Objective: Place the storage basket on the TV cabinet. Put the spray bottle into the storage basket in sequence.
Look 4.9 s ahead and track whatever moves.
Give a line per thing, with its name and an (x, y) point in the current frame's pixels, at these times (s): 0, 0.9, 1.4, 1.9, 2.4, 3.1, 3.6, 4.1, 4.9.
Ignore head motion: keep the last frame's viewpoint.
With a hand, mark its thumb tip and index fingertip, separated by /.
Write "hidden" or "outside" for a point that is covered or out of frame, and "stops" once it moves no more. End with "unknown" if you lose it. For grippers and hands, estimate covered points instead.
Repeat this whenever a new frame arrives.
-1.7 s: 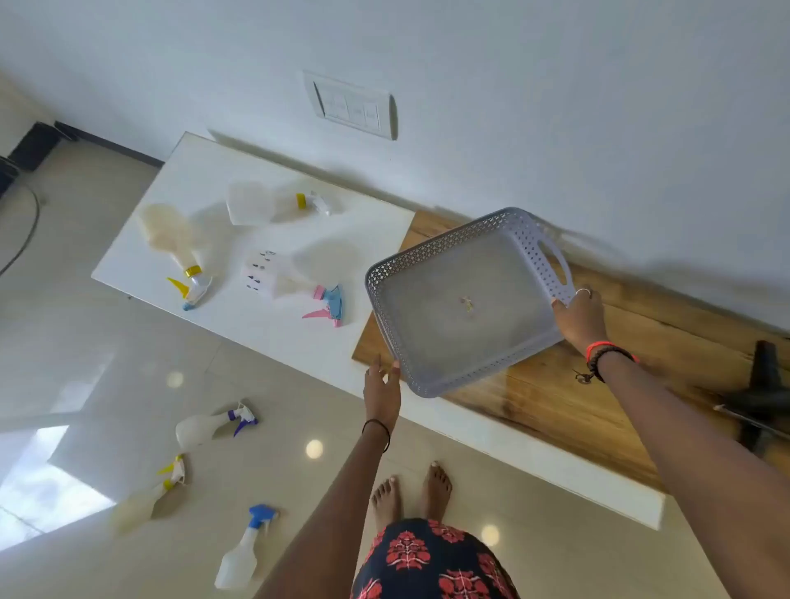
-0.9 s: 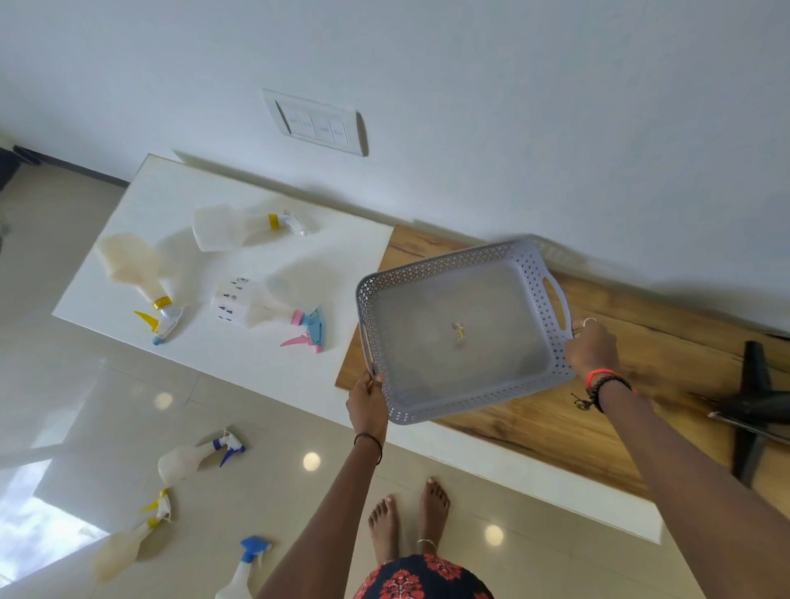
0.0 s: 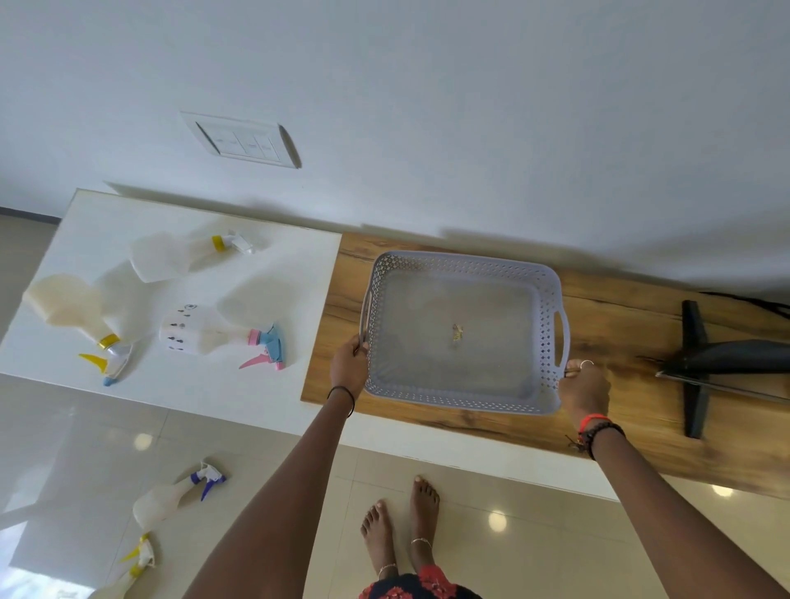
spray bottle with pink and light blue head: (212, 335) (212, 335) (212, 335) (217, 324) (243, 288) (405, 271) (411, 281) (409, 276) (405, 278)
left hand: (362, 346)/(372, 336) (226, 342)/(232, 330) (207, 346)/(199, 296) (198, 344)/(190, 298) (237, 321)/(218, 271) (399, 304)/(382, 256) (412, 296)/(390, 264) (391, 288)/(383, 256) (371, 306)/(348, 261)
right hand: (573, 383)/(567, 371) (388, 331)/(383, 325) (251, 353)/(248, 353) (220, 354)/(225, 341) (252, 286)/(244, 289) (423, 282)/(422, 269) (424, 287)/(426, 278) (423, 276)/(423, 271) (417, 319)/(412, 324)

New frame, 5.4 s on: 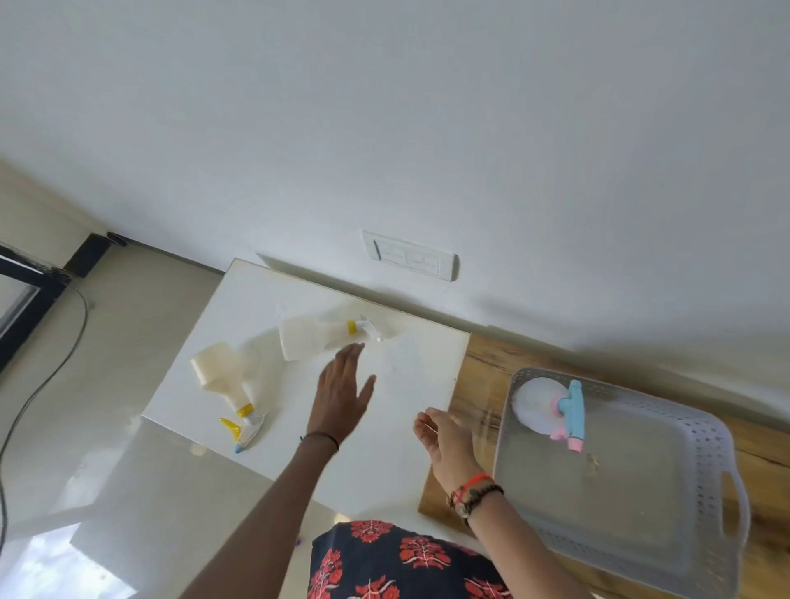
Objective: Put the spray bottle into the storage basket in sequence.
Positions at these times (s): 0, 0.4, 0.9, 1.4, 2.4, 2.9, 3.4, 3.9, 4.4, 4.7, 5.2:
spray bottle with white head and yellow collar: (317, 335) (317, 335) (313, 334) (335, 363) (543, 524) (619, 477) (612, 450) (603, 432) (599, 414) (604, 417) (604, 417)
left hand: (366, 375)/(355, 344) (312, 344)/(300, 310) (311, 356)/(294, 321) (332, 393)/(307, 355) (545, 584)/(520, 499) (612, 523)/(595, 453) (603, 486)/(586, 426) (604, 465)/(583, 454) (599, 445)/(583, 438) (599, 449)/(578, 440) (551, 496)/(543, 483)
right hand: (421, 414)/(422, 413) (347, 366)/(342, 368) (318, 347)/(319, 351) (352, 376)/(348, 376) (586, 545)/(580, 521) (660, 498)/(658, 480) (637, 474)/(653, 457) (628, 463)/(640, 443) (625, 444)/(633, 428) (626, 453)/(629, 442) (594, 505)/(589, 492)

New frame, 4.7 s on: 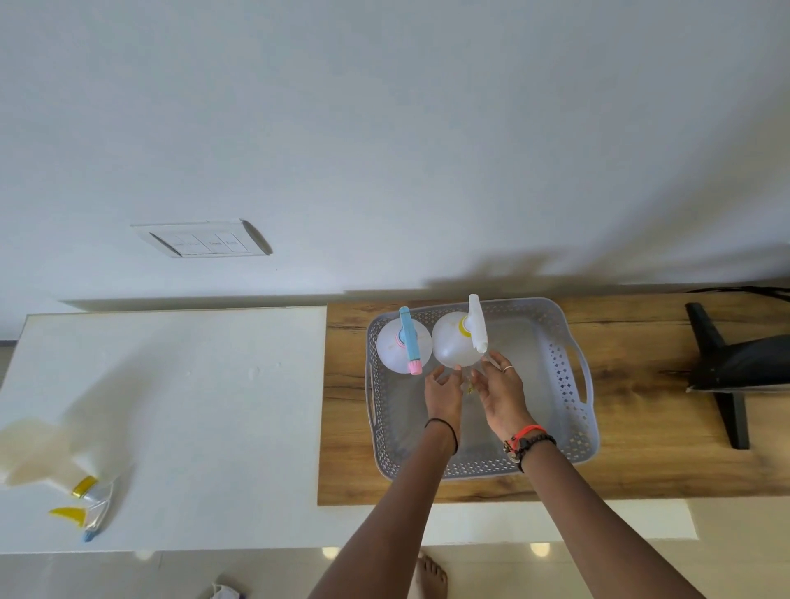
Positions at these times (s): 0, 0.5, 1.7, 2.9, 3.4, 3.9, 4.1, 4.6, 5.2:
cream spray bottle with yellow trigger and blue nozzle: (44, 459) (44, 459) (44, 459) (41, 482) (189, 496) (402, 477) (476, 451) (533, 381) (519, 345)
left hand: (459, 369)/(445, 369) (415, 431)/(410, 421) outside outside/(21, 496) (143, 544)/(155, 490) (384, 505)/(373, 455) (461, 472)/(445, 433) (523, 393)/(514, 377) (511, 360)/(498, 352)
right hand: (481, 363)/(486, 352) (461, 422)/(455, 411) (73, 457)/(72, 454) (49, 459)/(48, 449) unknown

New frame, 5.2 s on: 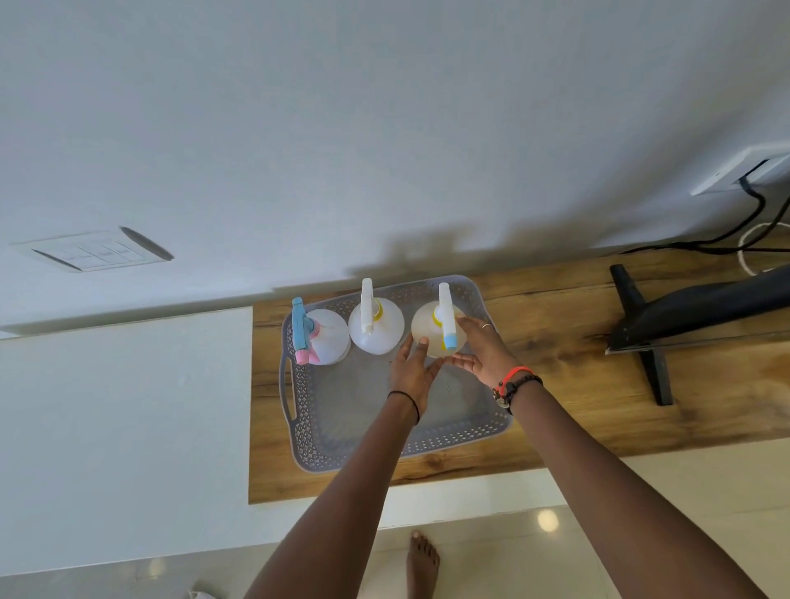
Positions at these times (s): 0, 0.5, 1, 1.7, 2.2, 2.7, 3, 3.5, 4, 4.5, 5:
left hand: (425, 340)/(419, 334) (422, 338)/(424, 332) (421, 349)/(417, 346) (296, 471)/(308, 462) outside outside outside outside outside outside outside
right hand: (454, 319)/(452, 321) (453, 321)/(449, 321) (459, 337)/(458, 338) (365, 449)/(359, 455) outside outside outside outside outside outside outside

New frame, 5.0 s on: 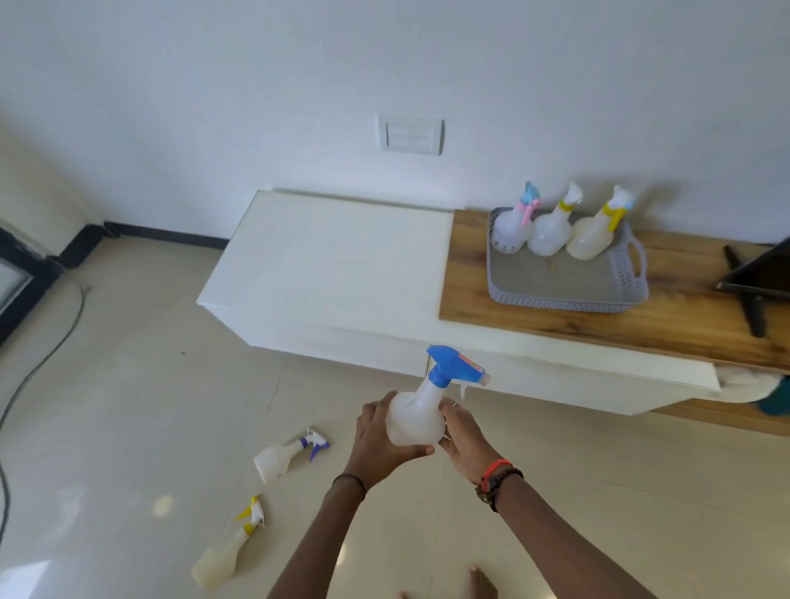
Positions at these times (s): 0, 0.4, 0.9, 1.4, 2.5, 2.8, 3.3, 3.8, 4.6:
spray bottle with bright blue head: (418, 411) (479, 340) (532, 269) (523, 267) (515, 266) stops
left hand: (433, 449)/(397, 392) (487, 368)/(459, 320) (541, 286)/(518, 251) (526, 282)/(511, 249) (519, 276)/(501, 247) (520, 274)/(503, 245) (469, 296)/(458, 284) (336, 398)/(334, 392) (235, 466)/(235, 460)
right hand: (439, 407)/(422, 403) (503, 332)/(489, 332) (558, 258)/(549, 259) (540, 257)/(541, 262) (525, 269)/(528, 266) (535, 283)/(532, 279) (511, 302)/(507, 294) (397, 388)/(394, 381) (293, 479)/(289, 470)

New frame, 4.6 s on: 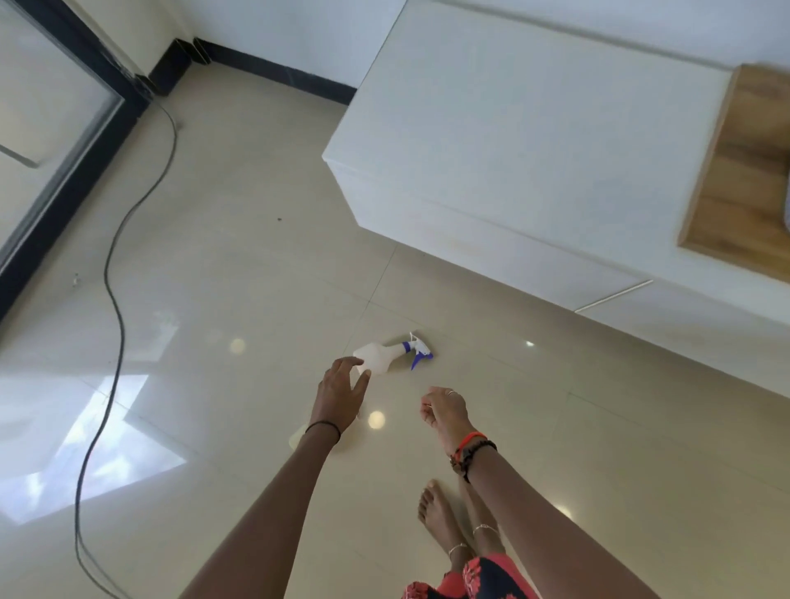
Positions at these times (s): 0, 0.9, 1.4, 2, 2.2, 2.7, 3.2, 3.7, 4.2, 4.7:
spray bottle with white head and indigo trigger: (377, 358) (384, 358) (387, 352) (432, 316) (484, 315) (671, 331) outside outside outside outside
left hand: (365, 373)/(363, 365) (382, 378)/(367, 346) (393, 379)/(371, 345) (451, 363)/(417, 308) (511, 373)/(468, 296) (709, 410)/(653, 292) outside outside outside outside
right hand: (430, 403)/(428, 393) (390, 377)/(381, 367) (403, 369)/(399, 359) (462, 314)/(445, 318) (516, 305)/(489, 308) (726, 330)/(699, 328) outside outside outside outside

